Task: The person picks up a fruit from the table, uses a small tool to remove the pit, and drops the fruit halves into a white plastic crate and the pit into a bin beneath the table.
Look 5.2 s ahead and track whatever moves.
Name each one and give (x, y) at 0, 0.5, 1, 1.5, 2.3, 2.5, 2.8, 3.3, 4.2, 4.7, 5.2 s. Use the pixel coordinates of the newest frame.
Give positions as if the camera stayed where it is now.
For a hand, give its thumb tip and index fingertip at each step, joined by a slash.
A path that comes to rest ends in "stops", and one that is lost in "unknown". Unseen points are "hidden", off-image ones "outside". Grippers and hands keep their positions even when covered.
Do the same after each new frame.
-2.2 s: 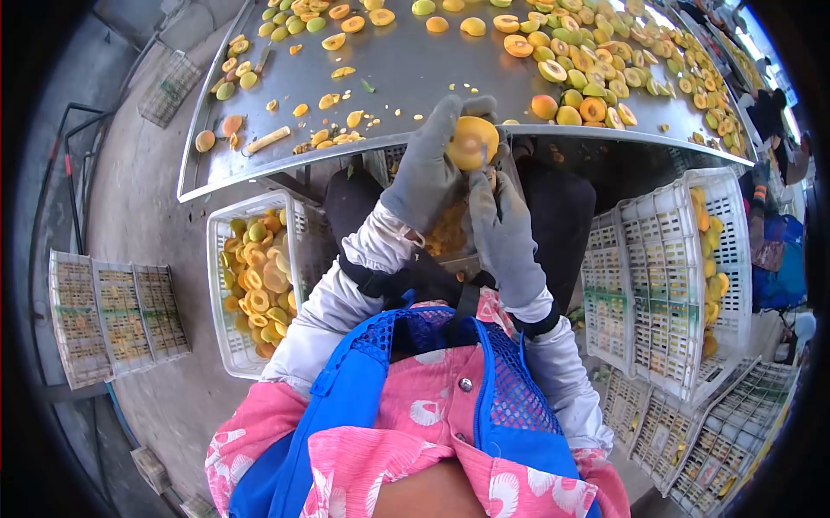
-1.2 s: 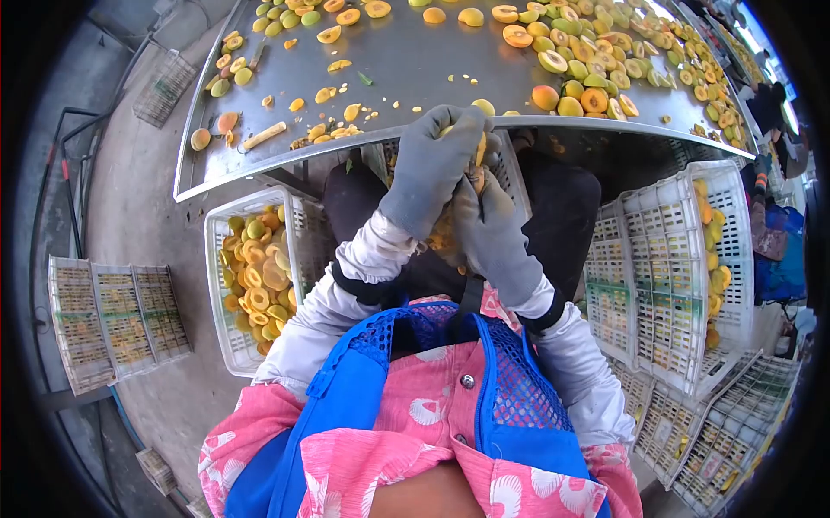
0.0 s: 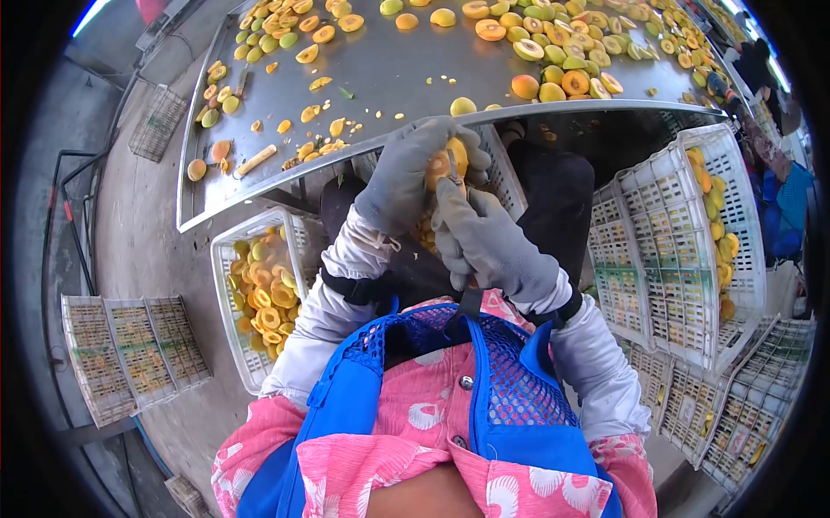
small pitting tool with metal loop and wooden handle: (455, 183) hidden hidden hidden (455, 183) (483, 174) (517, 162) (496, 106) (470, 146) hidden hidden
yellow peach half: (449, 161) (459, 164) (461, 173) (444, 169) hidden hidden hidden hidden hidden hidden hidden
orange peach half: (490, 30) (490, 30) (490, 30) (490, 30) (490, 30) (490, 30) (497, 33) (486, 81) (446, 111) (459, 137) (465, 150)
left hand: (449, 124)/(474, 133) (456, 132)/(469, 147) (467, 141)/(473, 159) (432, 137)/(454, 152) (381, 130)/(375, 119) (465, 55)/(465, 44) (496, 37)/(499, 20) (485, 78)/(486, 71) (436, 82)/(464, 86) (457, 103)/(476, 117) (460, 116)/(476, 137)
right hand: (439, 183)/(439, 222) (449, 183)/(445, 228) (449, 182)/(446, 227) (435, 181)/(434, 218) (451, 186)/(466, 189) (476, 182)/(488, 185) (509, 165)/(512, 173) (483, 113)/(482, 127) (446, 158)/(456, 161) (447, 155)/(445, 202) (456, 158)/(454, 202)

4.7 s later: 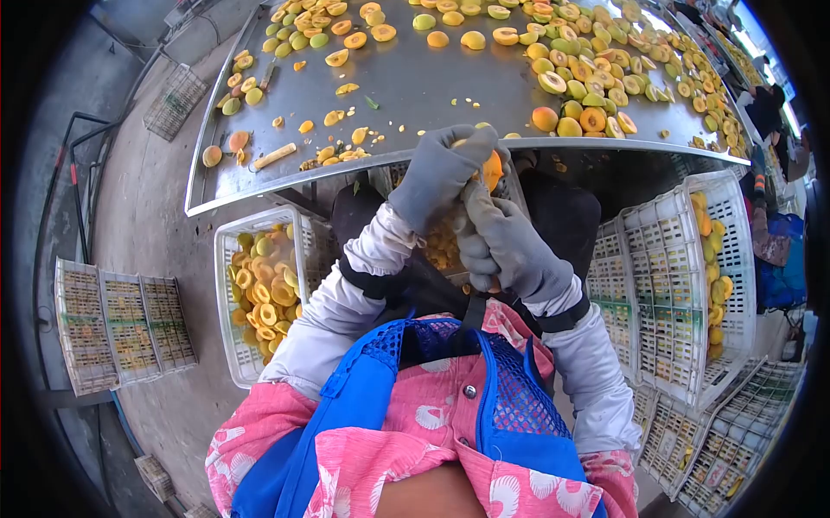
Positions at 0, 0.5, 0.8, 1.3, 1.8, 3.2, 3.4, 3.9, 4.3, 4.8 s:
small pitting tool with metal loop and wooden handle: hidden hidden hidden hidden (435, 210) (502, 178) (496, 183) (492, 193) (485, 202) (475, 215)
orange peach half: (486, 166) (488, 177) (471, 182) (461, 187) (285, 239) hidden hidden hidden hidden hidden
red-blushed peach half: (545, 119) (545, 119) (545, 119) (545, 119) (545, 119) (490, 156) (485, 164) (486, 169) (486, 171) (488, 178)
left hand: (488, 133)/(504, 148) (487, 145)/(498, 165) (452, 149)/(480, 166) (442, 156)/(475, 172) (273, 230)/(276, 232) (482, 126)/(505, 135) (476, 129)/(509, 141) (470, 132)/(498, 145) (470, 132)/(499, 153) (486, 140)/(508, 177)
right hand: (474, 182)/(466, 225) (480, 185)/(473, 225) (464, 194)/(459, 231) (455, 199)/(450, 237) (432, 211)/(433, 239) (492, 183)/(482, 196) (483, 191)/(479, 199) (474, 199)/(479, 201) (476, 193)/(466, 223) (485, 189)/(475, 233)

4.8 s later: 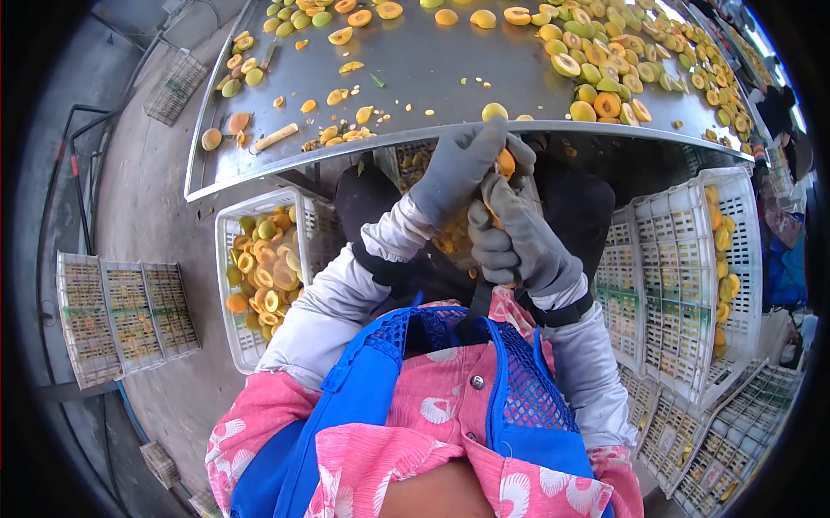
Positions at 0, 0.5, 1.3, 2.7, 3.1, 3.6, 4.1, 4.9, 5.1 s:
small pitting tool with metal loop and wooden handle: (489, 202) (484, 192) (468, 194) (543, 151) (515, 171) hidden hidden hidden (501, 271)
pale yellow-green peach half: (565, 65) (565, 65) (565, 65) (546, 120) (510, 140) (495, 149) (505, 162) (512, 168) (512, 177)
left hand: (502, 121)/(524, 161) (500, 124)/(515, 157) (296, 205)/(293, 199) (535, 101)/(548, 106) (493, 105)/(519, 119) (493, 123)/(503, 137) (503, 131)/(509, 147) (513, 135)/(520, 156) (516, 141)/(520, 162)
right hand: (500, 174)/(488, 221) (497, 172)/(484, 211) (479, 186)/(467, 218) (527, 157)/(527, 168) (496, 175)/(504, 176) (487, 172)/(482, 218) (481, 180)/(479, 216) (499, 171)/(489, 218) (495, 176)/(489, 220)

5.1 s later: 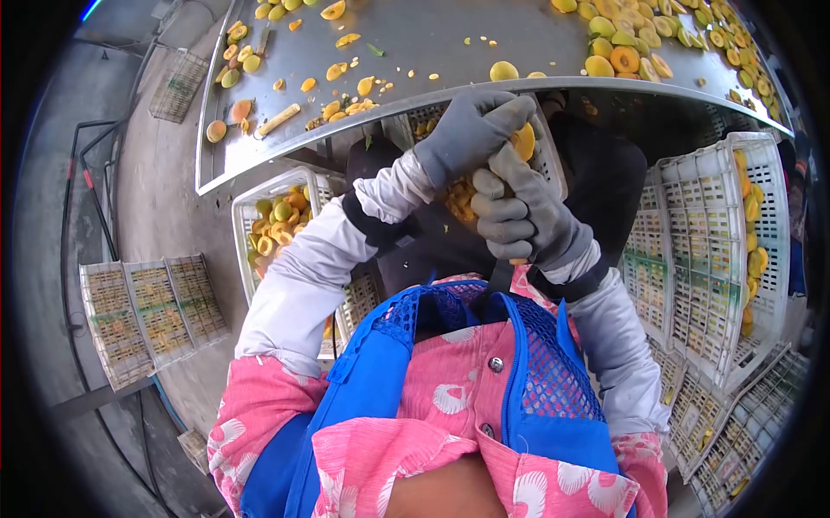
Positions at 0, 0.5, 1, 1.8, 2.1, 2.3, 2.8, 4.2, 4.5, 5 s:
small pitting tool with metal loop and wooden handle: (514, 246) (479, 218) (458, 201) (576, 156) (595, 157) (594, 144) (551, 101) (500, 173) (498, 165) (494, 154)
pale yellow-green peach half: (520, 140) (439, 134) hidden hidden hidden hidden hidden hidden hidden hidden
green-skinned peach half: (602, 27) (602, 27) (602, 27) (602, 27) (593, 29) (587, 30) (534, 62) (499, 112) (506, 120) (495, 132)
left hand: (523, 99)/(531, 123) (401, 103)/(449, 106) (292, 306)/(301, 309) (542, 59)/(542, 53) (595, 34)/(616, 31) (577, 37)/(591, 28) (539, 53)/(549, 40) (496, 75)/(511, 94) (498, 77)/(518, 100) (492, 96)/(523, 128)
right hand: (501, 140)/(497, 190) (465, 145)/(466, 193) (449, 208)/(455, 218) (564, 152)/(556, 161) (586, 149)/(579, 158) (584, 140)/(578, 148) (541, 109)/(532, 120) (485, 125)/(483, 171) (482, 126)/(482, 173) (477, 144)/(478, 184)

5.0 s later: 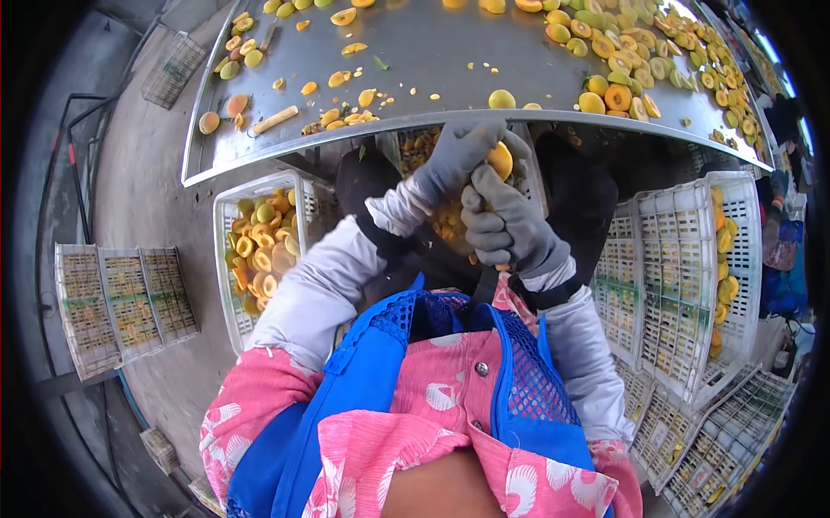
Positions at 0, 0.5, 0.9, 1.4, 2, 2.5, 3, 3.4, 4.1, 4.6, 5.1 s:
small pitting tool with metal loop and wooden handle: (494, 181) (490, 171) (508, 187) (493, 186) (515, 153) hidden hidden hidden hidden (474, 207) (478, 189)
yellow peach half: (344, 17) (344, 17) (344, 17) (402, 20) (508, 130) (528, 150) (547, 153) (540, 159) (542, 180) (404, 179) hidden
left hand: (502, 127)/(523, 159) (276, 233)/(273, 231) (334, 65)/(331, 66) (402, 21)/(393, 13) (506, 122)/(505, 112) (508, 115)/(527, 126) (530, 109)/(544, 127) (531, 118)/(536, 138) (533, 140)/(552, 169) (374, 155)/(416, 157) (341, 150)/(340, 152)
right hand: (481, 170)/(478, 208) (494, 170)/(480, 207) (509, 184)/(497, 210) (480, 193)/(479, 201) (505, 157)/(492, 172) (507, 176)/(500, 180) (523, 167)/(503, 197) (520, 174)/(506, 211) (519, 185)/(509, 222) (480, 189)/(462, 232) (467, 197)/(485, 198)

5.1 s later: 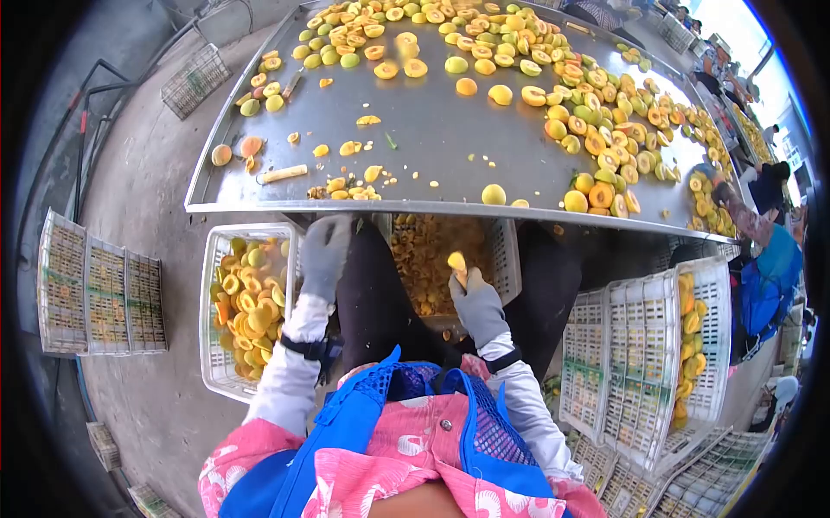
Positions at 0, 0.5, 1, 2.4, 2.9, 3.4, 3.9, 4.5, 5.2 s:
small pitting tool with metal loop and wooden handle: (462, 276) (477, 272) (483, 269) (491, 272) (495, 245) (501, 253) (503, 256) (485, 256) (494, 246)
large yellow-orange peach half: (415, 69) (415, 69) (491, 144) (524, 193) stops
orange peach half: (385, 70) (391, 68) (471, 123) (496, 171) (486, 202) (486, 232) (494, 238) (487, 234) (485, 226)
light green peach half: (455, 65) (455, 65) (468, 59) (509, 130) (502, 138) stops
small orange-skinned peach half: (466, 87) (466, 87) (466, 87) (496, 102) (487, 110) stops
peach pit with yellow flesh: (456, 262) (474, 262) hidden hidden hidden hidden hidden hidden hidden
left hand: (345, 223)/(343, 223) (401, 80)/(383, 61) (480, 81)/(477, 72) (518, 142)/(509, 134) (470, 175)/(491, 183) (482, 211)/(499, 217) (487, 215)/(507, 216) (469, 210)/(488, 211) (469, 220)/(489, 210)
right hand: (451, 282)/(466, 284) (472, 275)/(482, 273) (480, 271)/(478, 282) (484, 275)/(496, 278) (482, 255)/(477, 262) (490, 258)/(484, 269) (489, 263)/(494, 269) (467, 266)/(467, 264) (479, 243)/(499, 228)

